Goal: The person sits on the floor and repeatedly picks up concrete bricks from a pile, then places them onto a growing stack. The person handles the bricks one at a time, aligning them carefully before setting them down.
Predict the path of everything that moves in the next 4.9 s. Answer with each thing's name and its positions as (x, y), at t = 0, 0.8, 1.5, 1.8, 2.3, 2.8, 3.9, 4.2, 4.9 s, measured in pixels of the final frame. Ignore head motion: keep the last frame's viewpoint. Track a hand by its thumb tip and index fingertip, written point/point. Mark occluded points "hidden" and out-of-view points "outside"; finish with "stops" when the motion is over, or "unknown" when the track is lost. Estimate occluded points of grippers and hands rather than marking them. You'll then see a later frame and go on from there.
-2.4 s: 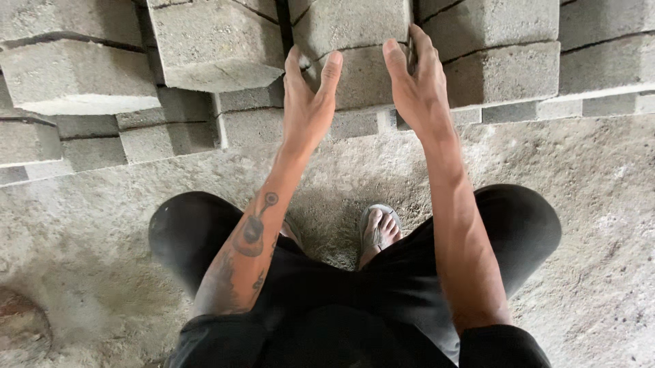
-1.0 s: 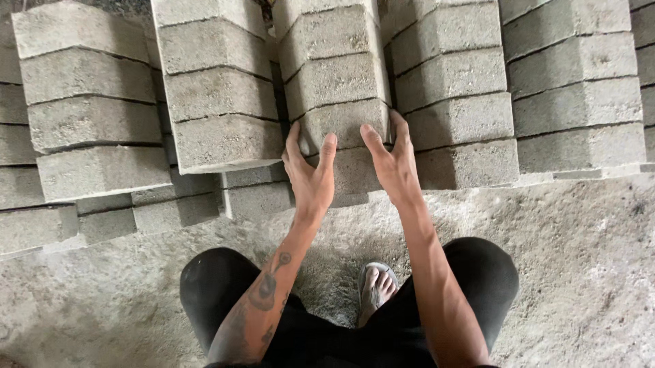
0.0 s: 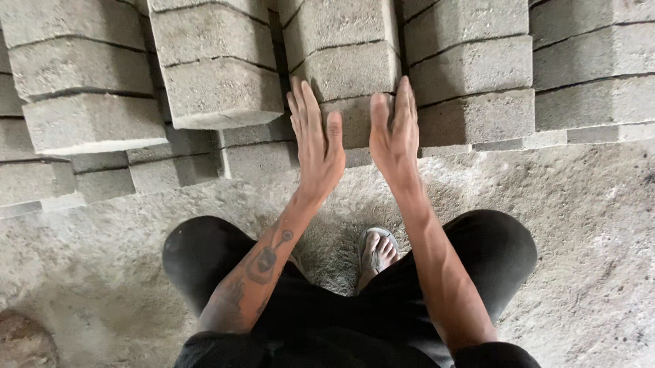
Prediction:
left hand: (333, 114)/(304, 81) (314, 156)/(311, 105) (299, 152)/(284, 134) (264, 195)/(252, 226) (235, 203)/(231, 224) (121, 221)/(128, 242) outside/(25, 191) (52, 197)/(49, 181) outside
right hand: (380, 89)/(402, 78) (362, 141)/(403, 106) (352, 144)/(340, 138) (285, 191)/(296, 175) (260, 188)/(286, 207) (191, 213)/(210, 224) (54, 199)/(120, 161) (86, 204)/(127, 202) outside/(37, 182)

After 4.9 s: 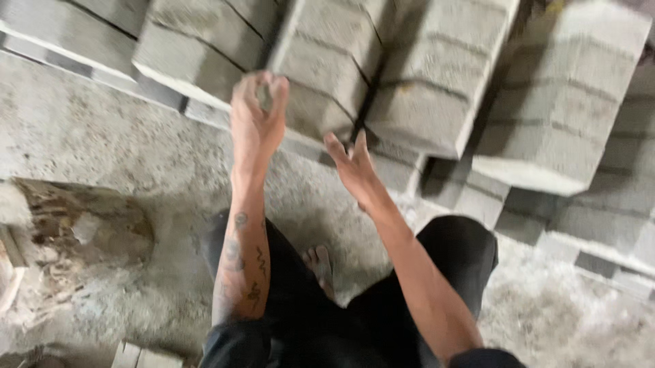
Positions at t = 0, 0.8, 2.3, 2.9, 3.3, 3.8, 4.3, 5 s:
gray hexagonal concrete brick: (312, 112) (311, 116) (524, 195) (525, 190) (526, 188) (524, 186) (523, 187) (512, 189)
left hand: (279, 79)/(271, 80) (281, 74)/(254, 74) (543, 199)/(495, 178) (544, 189)/(496, 169) (534, 191)/(498, 167) (490, 198)/(501, 162) (495, 200)/(497, 163) (437, 213)/(445, 187)
right hand: (322, 138)/(357, 135) (310, 119)/(358, 122) (573, 209)/(589, 220) (574, 199)/(586, 204) (583, 207)/(588, 202) (571, 216)/(582, 226) (565, 215)/(582, 229) (518, 223)/(503, 230)

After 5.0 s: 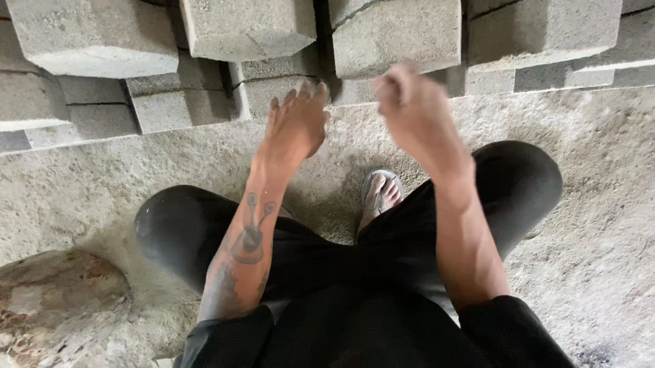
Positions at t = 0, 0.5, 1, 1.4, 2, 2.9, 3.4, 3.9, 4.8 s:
gray hexagonal concrete brick: (29, 100) (29, 100) (29, 100) (29, 100) (29, 100) (29, 100) (19, 89) (37, 94) (110, 119)
left hand: (320, 118)/(322, 84) (298, 131)/(291, 150) (236, 111)/(235, 130) (238, 131)/(244, 143) (107, 145)/(109, 159) outside outside outside outside
right hand: (382, 85)/(375, 103) (333, 106)/(331, 121) (285, 114)/(313, 138) (280, 120)/(306, 137) (183, 143)/(205, 150) outside outside/(13, 92) outside/(35, 84) (12, 148)/(125, 111)

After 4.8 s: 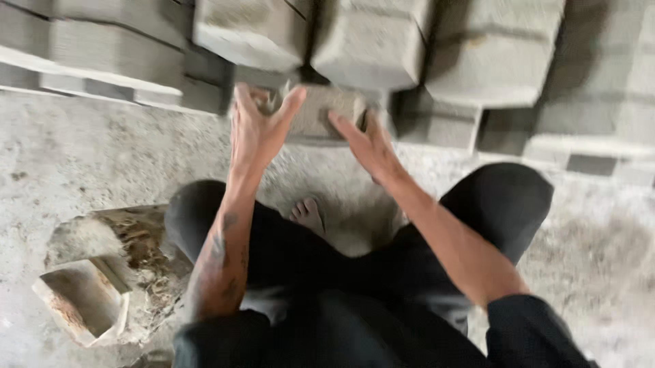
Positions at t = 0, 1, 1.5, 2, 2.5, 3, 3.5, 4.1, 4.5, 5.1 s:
gray hexagonal concrete brick: (319, 110) (480, 114) (482, 111) (485, 111) (486, 112) (484, 109) (490, 108) (485, 111) (478, 114) (474, 110)
left hand: (300, 90)/(263, 98) (484, 110)/(441, 114) (486, 101)/(447, 107) (488, 104)/(447, 110) (499, 95)/(447, 78) (499, 89)/(439, 71) (495, 94)/(440, 67) (494, 94)/(437, 72) (431, 101)/(420, 89) (428, 97)/(421, 94)
right hand: (329, 118)/(372, 111) (525, 110)/(551, 106) (535, 99)/(553, 92) (529, 106)/(558, 91) (529, 95)/(555, 90) (533, 90)/(556, 90) (536, 102)/(559, 120) (531, 105)/(547, 114) (536, 107)/(549, 113) (529, 100)/(548, 108)

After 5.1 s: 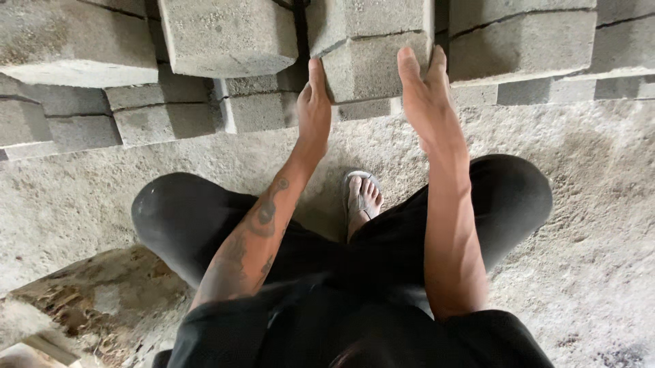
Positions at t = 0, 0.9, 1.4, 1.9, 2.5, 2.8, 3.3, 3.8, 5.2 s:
gray hexagonal concrete brick: (23, 123) (23, 123) (23, 123) (23, 123) (23, 123) (23, 123) (23, 123) (23, 123) outside
left hand: (314, 68)/(318, 62) (296, 56)/(301, 35) (246, 38)/(258, 27) (245, 82)/(245, 124) (189, 130)/(179, 163) (84, 167)/(94, 189) outside/(3, 205) outside outside
right hand: (404, 49)/(443, 47) (467, 47)/outside (306, 62)/(292, 30) (290, 87)/(284, 86) (208, 151)/(235, 160) (151, 168)/(163, 165) outside/(24, 174) outside outside/(5, 92)

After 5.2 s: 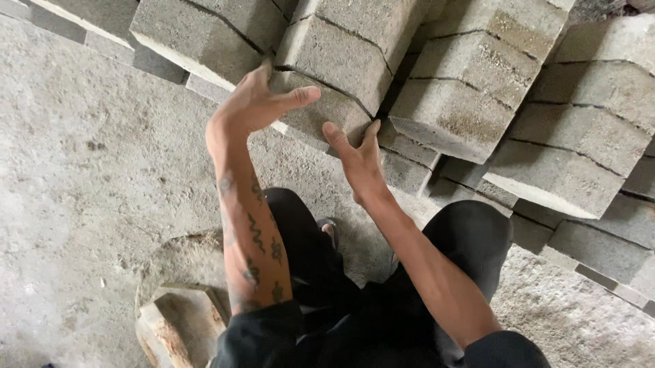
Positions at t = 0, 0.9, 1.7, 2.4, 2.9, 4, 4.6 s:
gray hexagonal concrete brick: (319, 112) (436, 209) (538, 234) (537, 219) stops
left hand: (320, 93)/(264, 59) (463, 236)/(408, 185) (572, 260)/(519, 226) (574, 241)/(520, 214) (579, 240)/(521, 214) (576, 240)/(524, 217) (581, 241)/(526, 220)
right hand: (332, 125)/(380, 123) (490, 256)/(474, 213) (592, 262)/(613, 250) (590, 244)/(593, 235) (591, 241)/(596, 233) (598, 247)/(598, 232) (613, 248)/(601, 225)

